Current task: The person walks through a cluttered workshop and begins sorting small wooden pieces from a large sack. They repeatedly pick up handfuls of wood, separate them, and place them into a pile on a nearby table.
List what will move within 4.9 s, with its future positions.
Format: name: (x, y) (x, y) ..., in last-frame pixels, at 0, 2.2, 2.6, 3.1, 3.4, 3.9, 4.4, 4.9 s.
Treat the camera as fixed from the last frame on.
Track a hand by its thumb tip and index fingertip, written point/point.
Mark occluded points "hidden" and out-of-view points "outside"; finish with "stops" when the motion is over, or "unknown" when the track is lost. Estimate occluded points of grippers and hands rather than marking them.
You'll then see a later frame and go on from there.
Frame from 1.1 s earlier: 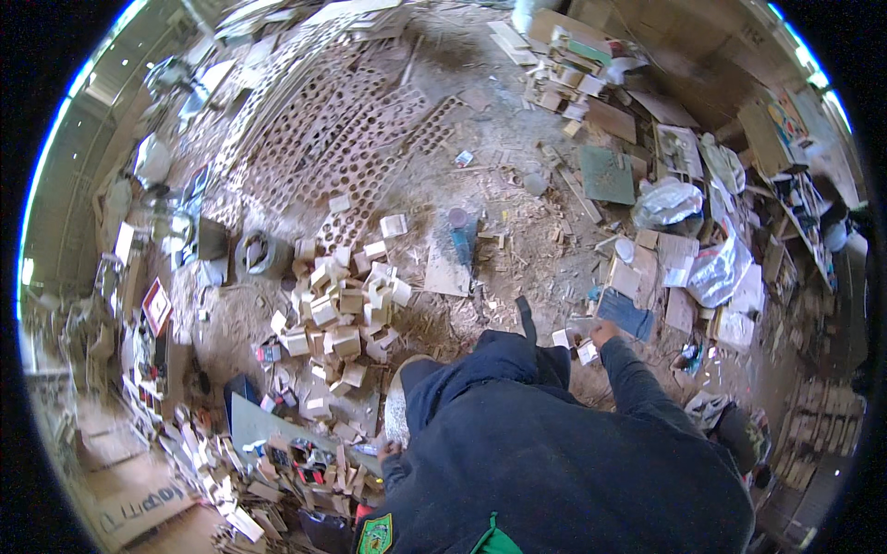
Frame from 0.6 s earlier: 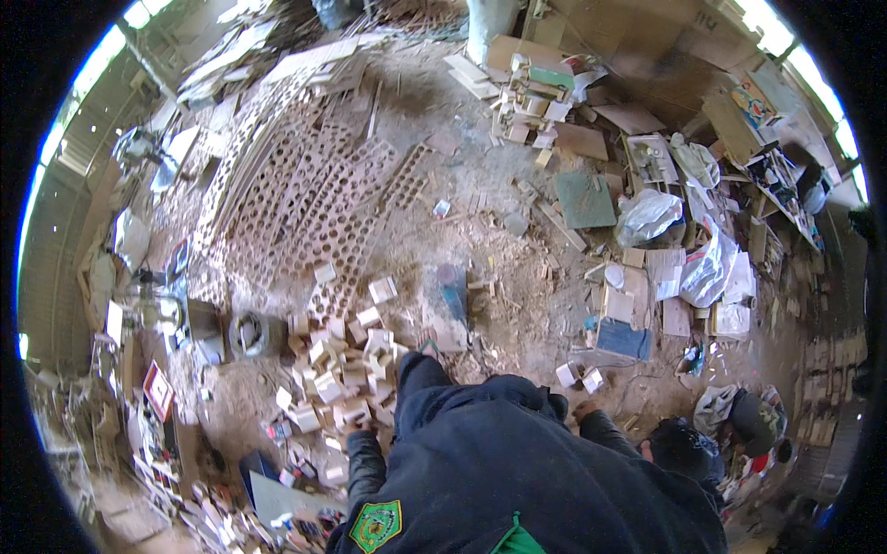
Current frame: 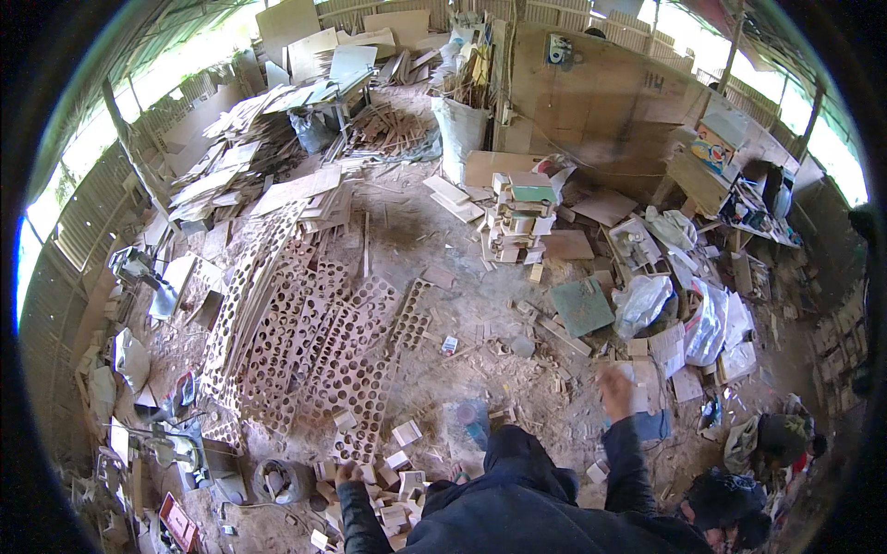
left hand: (358, 467)/(353, 462) (372, 214)/(368, 219) (353, 177)/(350, 181) (375, 100)/(375, 99) (389, 87)/(389, 89) (417, 79)/(417, 80) (433, 69)/(436, 69) (451, 59)/(453, 59)
right hand: (600, 377)/(601, 370) (412, 32)/(407, 30) (435, 132)/(438, 135) (435, 131)/(437, 134) (430, 84)/(431, 85) (452, 98)/(455, 100) (453, 96)/(456, 99) (470, 64)/(473, 65)

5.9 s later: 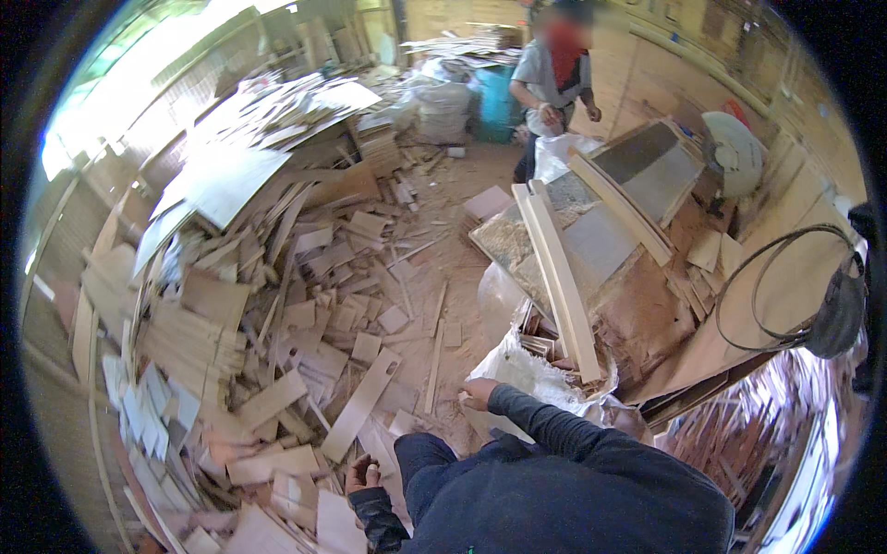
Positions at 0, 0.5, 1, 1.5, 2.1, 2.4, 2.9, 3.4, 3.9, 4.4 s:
left hand: (372, 465)/(366, 456) (323, 314)/(324, 307) (361, 227)/(363, 223) (403, 186)/(410, 180) (391, 146)/(399, 145) (359, 151)/(368, 152) (363, 148)/(371, 150) (367, 146)/(377, 149) (377, 153)/(388, 159) (414, 152)/(428, 155)
right hand: (467, 404)/(463, 393) (525, 411)/(533, 409) (465, 398)/(468, 401) (469, 318)/(472, 324) (497, 235)/(501, 241) (488, 237)/(493, 243) (465, 266)/(470, 271) (490, 262)/(494, 267) (484, 256)/(487, 260) (477, 284)/(479, 290)

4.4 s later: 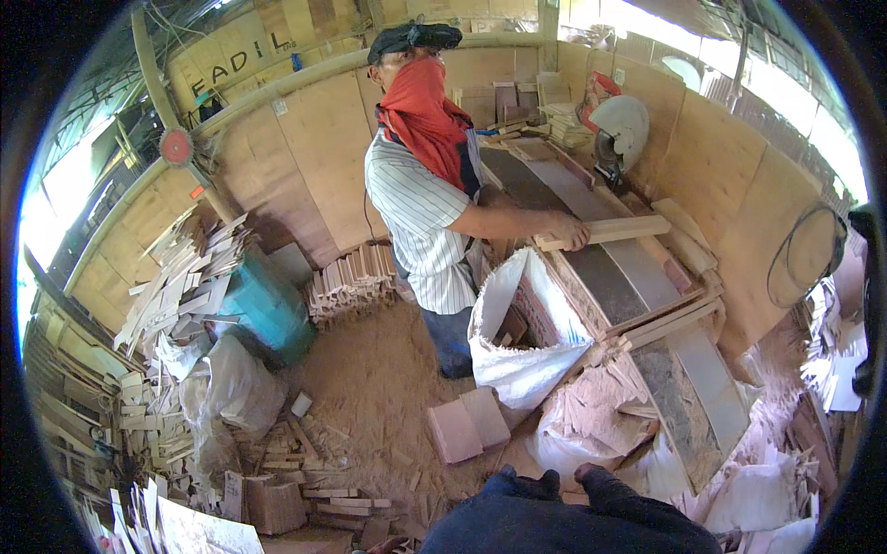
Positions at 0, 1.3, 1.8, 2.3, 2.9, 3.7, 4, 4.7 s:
left hand: (417, 534)/(413, 509) (447, 513)/(446, 481) (430, 536)/(407, 513) outside/(389, 548) (333, 508)/(319, 497) (211, 415)/(201, 410) (210, 411)/(201, 404) (179, 387)/(166, 378)
right hand: (576, 479)/(576, 476) (486, 478)/(454, 468) (519, 466)/(501, 443) (467, 474)/(451, 455) (378, 405)/(373, 392) (211, 375)/(206, 377) (226, 381)/(223, 381) (237, 354)/(225, 362)

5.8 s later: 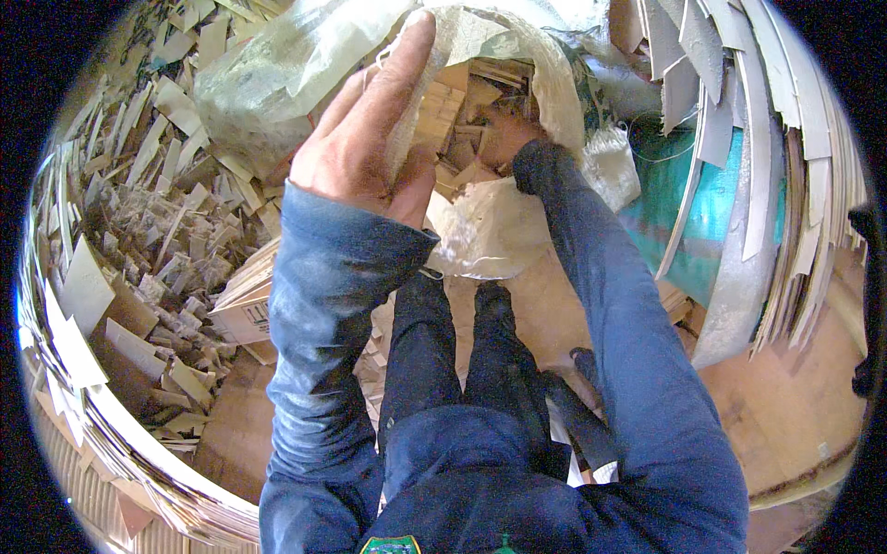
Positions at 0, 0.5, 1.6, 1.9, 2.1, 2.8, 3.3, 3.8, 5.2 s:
white woven sack of wood pieces: (492, 152) (513, 155) (470, 144) (470, 144) (470, 144) (470, 144) (470, 144) (470, 144) (483, 156)
stack of plywood squares with black line print: hidden hidden hidden hidden (528, 141) (560, 220) (654, 259) (585, 256) (218, 469)
left hand: (413, 144)/(429, 24) (414, 173)/(439, 56) (454, 377)/(439, 344) (445, 365)/(422, 326) (445, 360)/(428, 325) (496, 263)/(495, 148) (578, 280)/(535, 233) (560, 264)/(525, 227) (222, 476)/(233, 483)
right hand: (479, 159)/(471, 118) (484, 226)/(476, 167) (479, 143)/(484, 115) (502, 146)/(502, 117) (522, 161)/(527, 133) (600, 297)/(582, 274) (696, 303)/(687, 251) (609, 278)/(606, 200) (600, 225)/(589, 188)

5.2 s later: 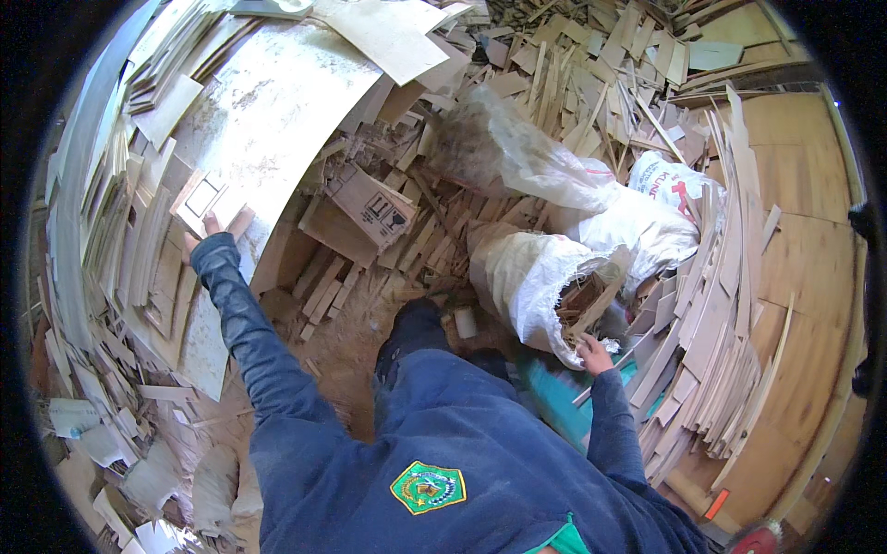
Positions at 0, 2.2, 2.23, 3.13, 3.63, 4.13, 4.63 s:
white woven sack of wood pieces: (547, 287) (556, 297) (562, 296) (587, 296) (594, 293) (619, 300) (654, 322)
handful of small plywood offcuts: hidden hidden hidden hidden (523, 316) (584, 325) (631, 337)
left hand: (212, 214)/(188, 233) (485, 274)/(476, 265) (493, 268)/(485, 257) (559, 303)/(582, 281) (563, 299)/(585, 277) (582, 310)/(599, 297) (630, 356)/(634, 298)
right hand: (577, 347)/(580, 333) (501, 290)/(501, 274) (527, 318)/(528, 300) (517, 311)/(525, 297) (533, 325)/(538, 304) (579, 331)/(600, 326) (636, 357)/(632, 338)

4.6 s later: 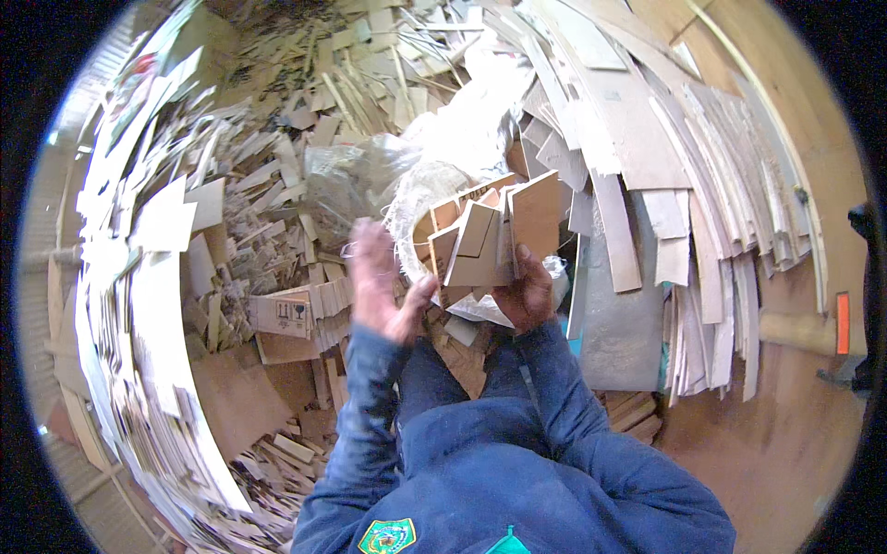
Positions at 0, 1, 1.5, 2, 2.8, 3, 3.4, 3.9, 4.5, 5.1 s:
handful of small plywood offcuts: (493, 234) (198, 458) (203, 453) (206, 455) (206, 455) (199, 440) (201, 443) (204, 454) stops
left hand: (429, 275)/(369, 217) (214, 451)/(208, 459) (220, 471)/(219, 465) (206, 472)/(209, 467) (204, 475)/(211, 475) (204, 482)/(216, 483) (207, 448)/(209, 449) (203, 455)/(205, 457) (201, 445)/(202, 445) (201, 451)/(204, 442)
right hand: (525, 249)/(500, 234) (194, 395)/(171, 364) (201, 442)/(175, 429) (229, 449)/(209, 448) (225, 452)/(206, 437) (216, 446)/(198, 431) (209, 451)/(200, 439) (215, 455)/(201, 446) (217, 448)/(201, 439) (203, 447)/(200, 438)

